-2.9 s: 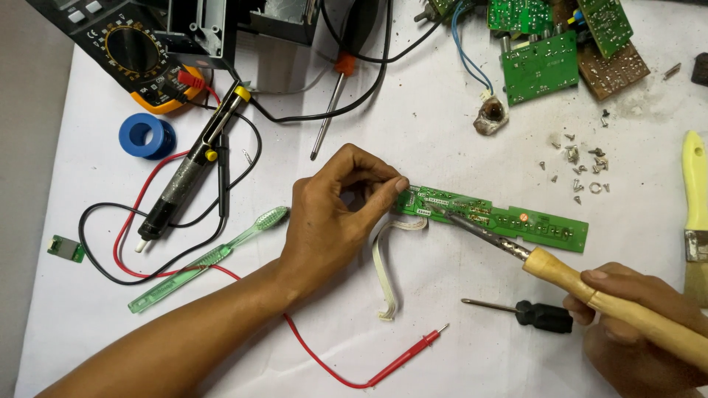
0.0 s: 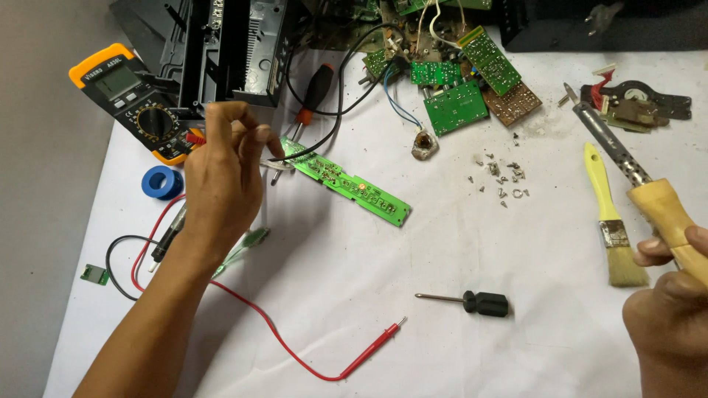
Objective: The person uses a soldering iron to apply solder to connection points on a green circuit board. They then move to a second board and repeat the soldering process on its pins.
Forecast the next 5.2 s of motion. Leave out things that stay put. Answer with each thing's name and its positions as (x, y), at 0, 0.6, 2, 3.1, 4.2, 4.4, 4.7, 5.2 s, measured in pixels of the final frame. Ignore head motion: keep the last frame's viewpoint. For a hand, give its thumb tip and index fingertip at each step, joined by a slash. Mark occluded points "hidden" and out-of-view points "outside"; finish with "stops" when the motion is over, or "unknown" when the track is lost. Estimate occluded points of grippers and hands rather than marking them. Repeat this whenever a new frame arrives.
wooden-handled soldering iron: (653, 199) (659, 198) (640, 191) (646, 176) (633, 180) (632, 182) (633, 185) (631, 188)
long narrow green circuit board: (345, 184) (345, 184) (345, 184) (345, 184) (345, 165) (346, 158) (311, 152) (311, 152)
green circuit board with metal jacks: (456, 107) (456, 107) (471, 108) (452, 236) (440, 229) (440, 229) (441, 227) (422, 229)
left hand: (260, 126)/(247, 126) (435, 88)/(426, 89) (445, 100)/(437, 103) (426, 236)/(420, 241) (372, 197)/(393, 198) (378, 196)/(389, 198) (392, 216)/(384, 225) (372, 205)/(360, 212)
right hand: (696, 267)/(692, 233) (694, 283)/(698, 233) (668, 266)/(674, 223) (680, 227)/(676, 197) (666, 251)/(666, 203) (670, 253)/(666, 206) (675, 262)/(670, 213) (697, 245)/(673, 212)

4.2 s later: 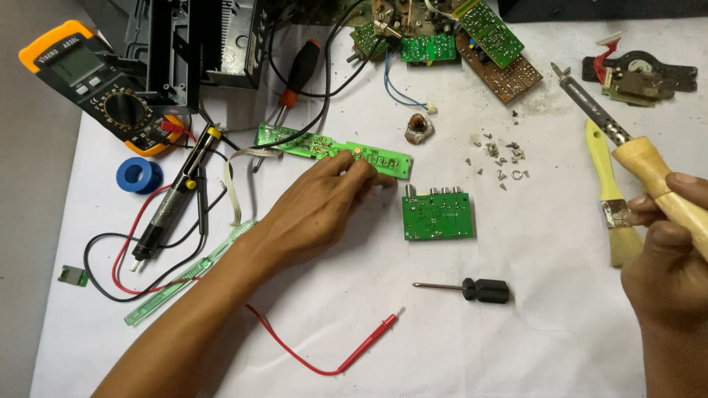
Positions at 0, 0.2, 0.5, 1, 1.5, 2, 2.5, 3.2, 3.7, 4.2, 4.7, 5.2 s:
wooden-handled soldering iron: (639, 157) (639, 159) (640, 162) (636, 166) (640, 164) (644, 100) (610, 97) (531, 137) (529, 140) (527, 141) (529, 140) (538, 143)
long narrow green circuit board: (334, 150) (334, 142) (295, 133) stops
green circuit board with metal jacks: (437, 216) (437, 216) (438, 214) (418, 216) stops
thin solder wire: hidden hidden hidden (371, 219) (366, 180) (383, 140) (398, 104) (405, 114) (406, 113) (407, 113) stops
left hand: (364, 184)/(386, 184) (370, 183)/(382, 184) (385, 204)/(377, 214) (364, 192)/(351, 200) (352, 175)/(342, 172) (363, 146)/(362, 136) (389, 104)/(383, 99) (397, 110)/(391, 107) (398, 110)/(394, 107) (397, 108)/(396, 108) (397, 109)/(396, 107) (403, 114)/(402, 109)
right hand: (675, 232)/(673, 180) (679, 234)/(673, 184) (684, 243)/(677, 190) (704, 224)/(678, 189) (705, 197)/(645, 159) outside/(667, 142) outside/(654, 93) (570, 132)/(568, 130) (562, 139)/(562, 133) (559, 143)/(561, 133) (563, 144)/(563, 134) (575, 146)/(574, 136)

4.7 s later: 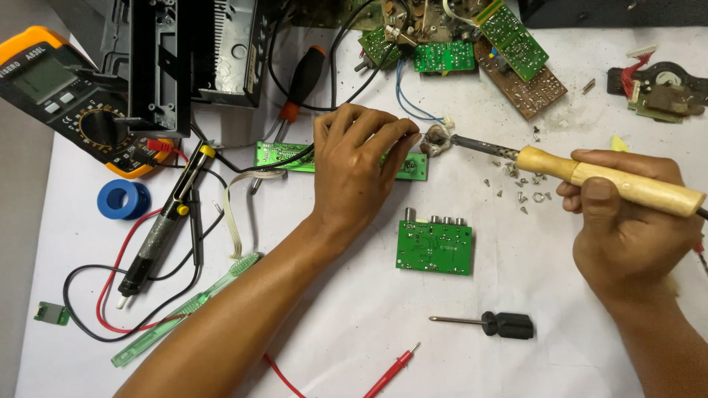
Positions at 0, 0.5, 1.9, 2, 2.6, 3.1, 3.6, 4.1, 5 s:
wooden-handled soldering iron: (558, 166) (567, 169) (558, 169) (557, 168) (551, 169) (538, 172) (551, 169) (553, 170) (584, 163)
thin solder wire: (426, 134) (430, 136) (423, 128) (423, 128) (418, 124) (414, 125) stops
left hand: (413, 129)/(412, 127) (418, 134)/(417, 130) (412, 127)/(406, 123) (413, 127)/(408, 123) (407, 124)/(403, 119) (402, 120)/(398, 120) (403, 123)/(399, 119) (403, 123)/(401, 120) (396, 120)/(396, 123)
right hand: (599, 175)/(594, 159) (613, 177)/(606, 162) (597, 186)/(595, 162) (597, 185)/(596, 162) (589, 188)/(586, 163) (573, 190)/(571, 165) (591, 187)/(587, 162) (592, 188)/(589, 162) (667, 176)/(627, 157)

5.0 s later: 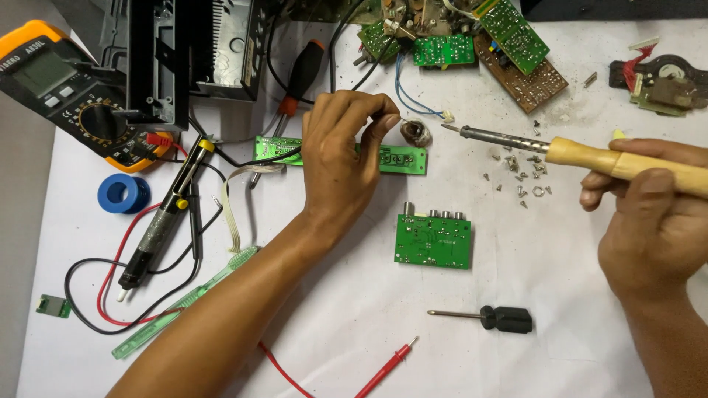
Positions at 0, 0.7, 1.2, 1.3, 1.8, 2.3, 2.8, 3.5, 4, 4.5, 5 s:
wooden-handled soldering iron: (583, 156) (614, 208) (598, 199) (591, 199) (588, 199) (598, 212) (611, 223) (608, 247) (600, 258) (594, 259) (593, 257)
thin solder wire: (409, 119) (377, 213) (390, 215) (390, 215) (391, 220) (406, 220) (433, 209) (442, 216) stops
left hand: (393, 112)/(393, 115) (352, 206)/(354, 209) (370, 214)/(368, 219) (369, 213)/(369, 218) (370, 213)/(372, 218) (388, 223)/(393, 209) (410, 205)/(414, 196) (422, 214)/(423, 206) stops
right hand: (665, 167)/(626, 149) (682, 214)/(664, 202) (670, 188)/(637, 197) (664, 188)/(628, 197) (659, 189)/(627, 197) (674, 199)/(639, 207) (687, 223)/(664, 227) (687, 250)/(668, 254) (694, 267)/(666, 257) (693, 265)/(659, 260) (681, 263)/(657, 253)

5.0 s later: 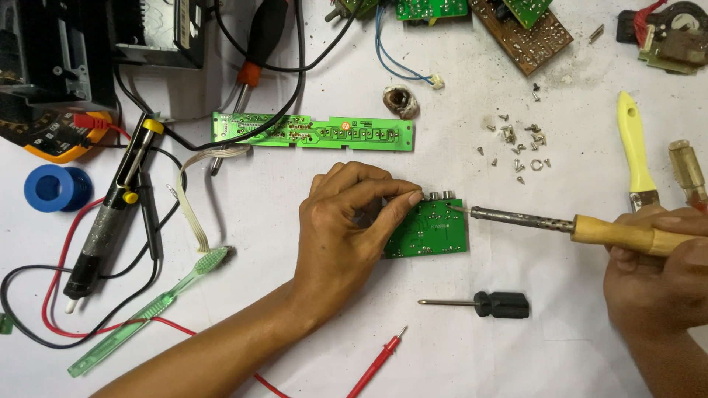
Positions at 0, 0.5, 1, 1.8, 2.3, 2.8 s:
right hand: (686, 234)/(661, 224) (697, 238)/(659, 230) (653, 227)/(645, 249) (693, 242)/(661, 233) (662, 240)/(635, 248) (660, 243)/(635, 255)

